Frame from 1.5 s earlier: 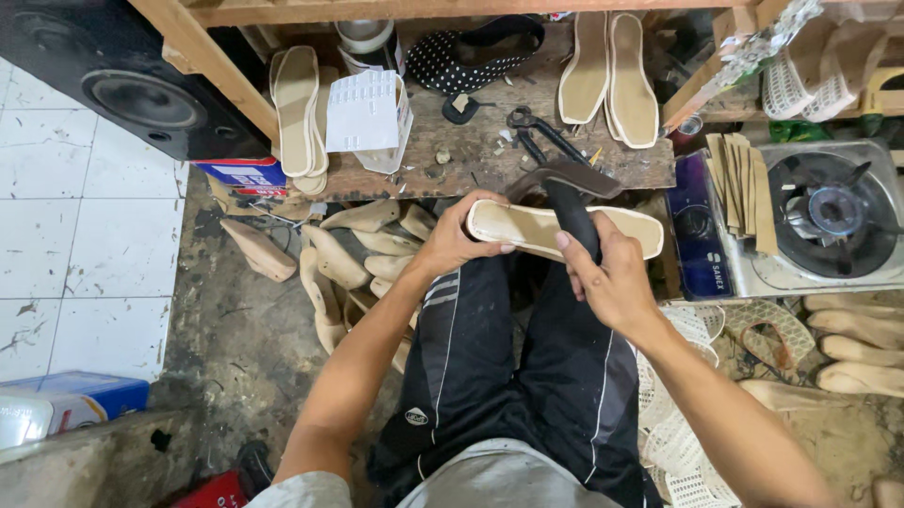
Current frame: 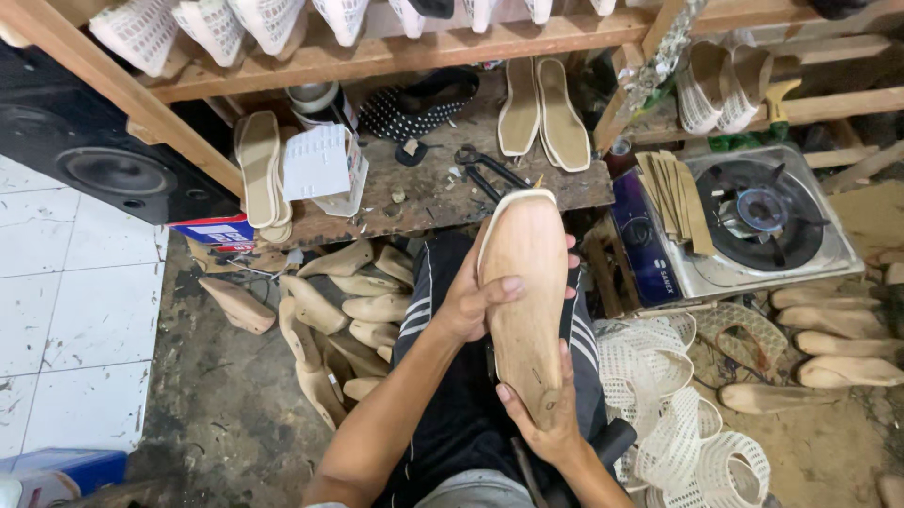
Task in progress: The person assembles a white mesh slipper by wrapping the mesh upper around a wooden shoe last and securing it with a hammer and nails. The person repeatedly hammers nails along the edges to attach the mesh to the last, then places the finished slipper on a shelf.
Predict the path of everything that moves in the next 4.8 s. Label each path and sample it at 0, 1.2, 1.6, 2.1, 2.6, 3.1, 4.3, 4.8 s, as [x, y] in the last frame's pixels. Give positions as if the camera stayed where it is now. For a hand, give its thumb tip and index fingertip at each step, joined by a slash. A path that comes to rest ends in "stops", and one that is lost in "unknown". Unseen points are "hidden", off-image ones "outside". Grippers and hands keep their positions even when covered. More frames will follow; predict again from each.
wooden shoe last with insole: [525, 303] [494, 269] [494, 271] [483, 271] [505, 267] [499, 266] [473, 261] [473, 261]
left hand: [520, 286]/[536, 209] [409, 258]/[422, 250] [408, 267]/[422, 259] [417, 263]/[414, 241] [499, 290]/[512, 238] [497, 291]/[508, 238] outside unknown
right hand: [507, 393]/[566, 346] [561, 253]/[561, 260] [573, 281]/[573, 273] [570, 322]/[575, 302] [491, 304]/[512, 250] [496, 308]/[508, 254] unknown

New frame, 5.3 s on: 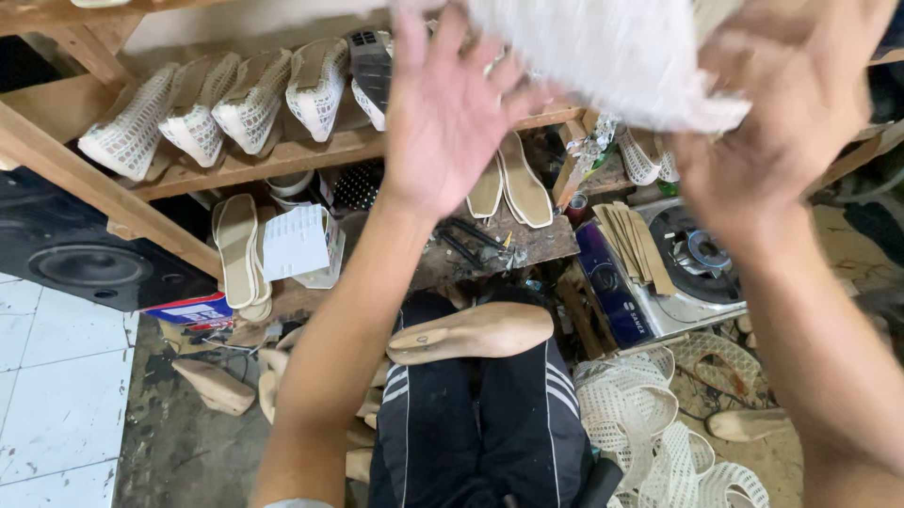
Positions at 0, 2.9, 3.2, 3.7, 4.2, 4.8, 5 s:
white mesh slipper upper: [600, 56] hidden [545, 128] [541, 164] [528, 168] [541, 145] [517, 148]
left hand: [441, 44]/[506, 12] outside [447, 190]/[475, 199] [467, 280]/[469, 297] [448, 278]/[461, 298] [443, 252]/[441, 277] [441, 230]/[466, 203]
right hand: [658, 80]/[688, 69] [658, 11]/outside [765, 95]/[738, 23] [611, 162]/[607, 121] [598, 177]/[596, 141] [615, 244]/[657, 182] [592, 249]/[622, 193]

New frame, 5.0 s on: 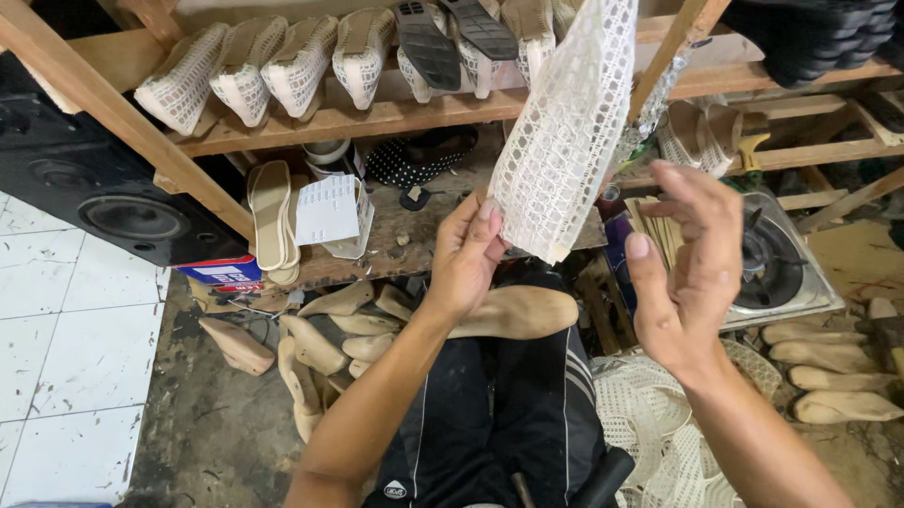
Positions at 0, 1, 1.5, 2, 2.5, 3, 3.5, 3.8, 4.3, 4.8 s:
white mesh slipper upper: hidden hidden hidden outside [647, 85] [624, 152] [556, 191] [566, 192] [546, 200] [541, 207]
white mesh slipper upper: hidden hidden hidden outside [613, 76] [593, 145] [522, 178] [513, 181] [486, 193] [486, 196]

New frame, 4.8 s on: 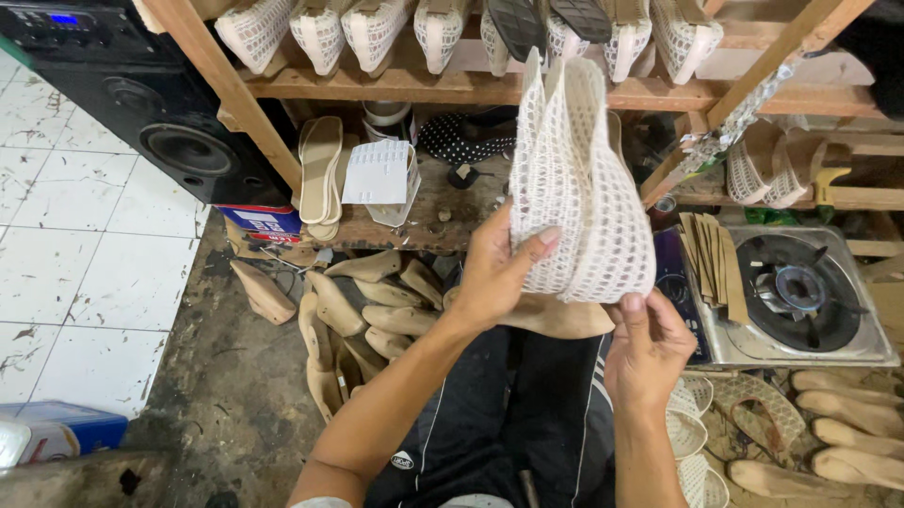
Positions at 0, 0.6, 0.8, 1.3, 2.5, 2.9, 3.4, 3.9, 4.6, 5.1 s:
wooden shoe last with insole: [544, 315] [544, 315] [544, 315] [544, 315] [544, 315] [544, 315] [544, 315] [529, 303] [560, 337] [558, 336]
white mesh slipper upper: [600, 205] [731, 235] [702, 276] [661, 275] [584, 288] [583, 275] [554, 311] [551, 311] [567, 338] [564, 339]
white mesh slipper upper: [545, 183] [303, 200] [326, 317] [364, 287] stops
left hand: [553, 231]/[554, 199] [339, 275]/[314, 240] [336, 355]/[311, 325] [416, 301]/[404, 269] [498, 301]/[492, 253] [442, 285]/[458, 252] [438, 314]/[451, 289] [446, 313]/[454, 288] [497, 337]/[505, 307] [497, 342]/[502, 309]
right hand: [633, 297]/[631, 281] [717, 338]/[709, 328] [715, 335]/[714, 323] [656, 310]/[673, 296] [670, 292]/[670, 282] [686, 293]/[686, 296] [623, 316]/[629, 326] [627, 319]/[627, 322] [651, 360]/[653, 363] [651, 355]/[652, 358]

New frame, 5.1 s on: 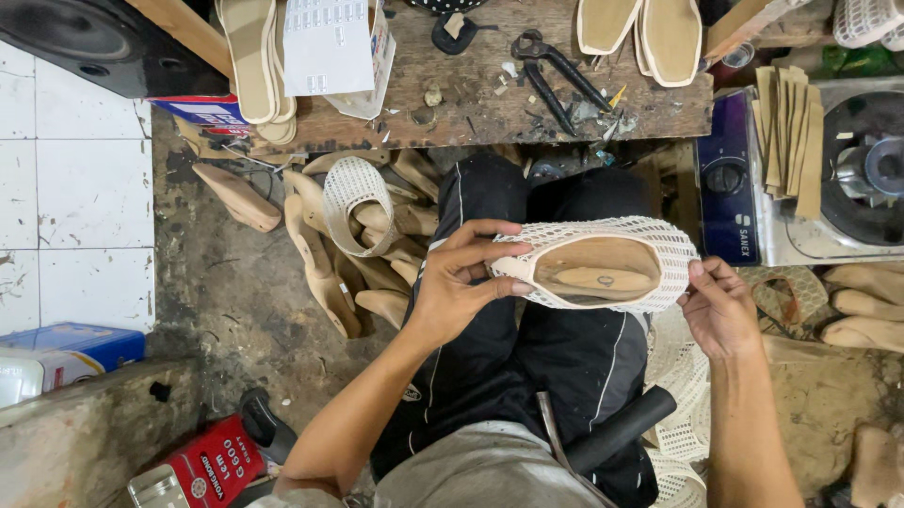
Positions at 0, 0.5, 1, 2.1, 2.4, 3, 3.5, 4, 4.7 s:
wooden shoe last with insole: [593, 267] [583, 263] [586, 261] [474, 137] [451, 70] [481, 185] [492, 329] [480, 247] [507, 308]
black metal pincers: [554, 76] [554, 76] [554, 76] [540, 66] [537, 64] [748, 129] [604, 283] [531, 218] [580, 307]
white mesh slipper upper: [599, 262] [593, 261] [599, 257] [475, 135] [462, 116] [509, 143] [529, 170] [513, 153] [514, 193]
left hand: [520, 287]/[526, 246] [507, 281]/[512, 241] [465, 265]/[476, 237] [452, 102]/[434, 31] [441, 83]/[421, 9] [500, 131]/[488, 49] [521, 198]/[536, 130] [493, 165]/[498, 85] [498, 165]/[486, 80]
right hand: [697, 267]/[699, 269] [695, 265]/[696, 266] [690, 265]/[687, 268] [565, 60]/[563, 50] [544, 66]/[553, 32] [680, 134]/[721, 114] [572, 275]/[571, 242] [513, 235]/[538, 223] [552, 295]/[549, 283]

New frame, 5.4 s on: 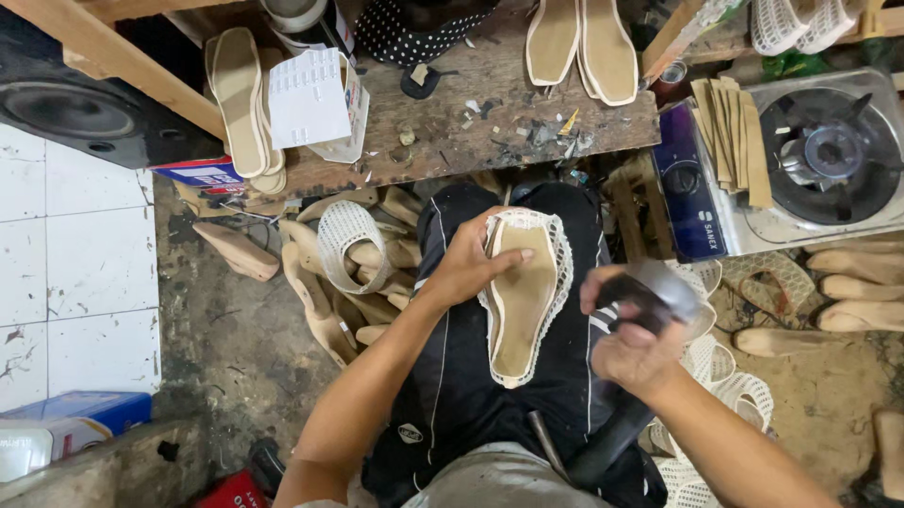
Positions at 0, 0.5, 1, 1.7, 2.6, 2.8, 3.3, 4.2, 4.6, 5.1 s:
wooden shoe last with insole: [523, 296] [520, 299] [521, 301] [586, 228] [513, 252] [537, 355] [533, 396] [532, 397] [529, 399] [531, 371]
black metal pincers: [638, 301] [537, 238] [507, 96] [529, 166] stops
white mesh slipper upper: [531, 289] [525, 292] [527, 293] [558, 233] [506, 231] [533, 326] [534, 363] [533, 365] [530, 367] [532, 344]
left hand: [529, 256]/[531, 222] [522, 252]/[519, 213] [520, 274]/[515, 244] [480, 229]/[487, 181] [495, 245]/[494, 225] [516, 368]/[513, 300] [484, 344]/[489, 332] [487, 335]/[491, 326] [481, 330]/[481, 341] [481, 316]/[478, 321]
right hand: [637, 304]/[613, 276] [556, 250]/[562, 259] [512, 117]/[517, 94] [645, 286]/[606, 264] [589, 296]/[590, 250] [595, 308]/[576, 278] [585, 343]/[585, 339] [581, 336]/[581, 342] [581, 339]/[583, 348] [587, 325]/[591, 328]

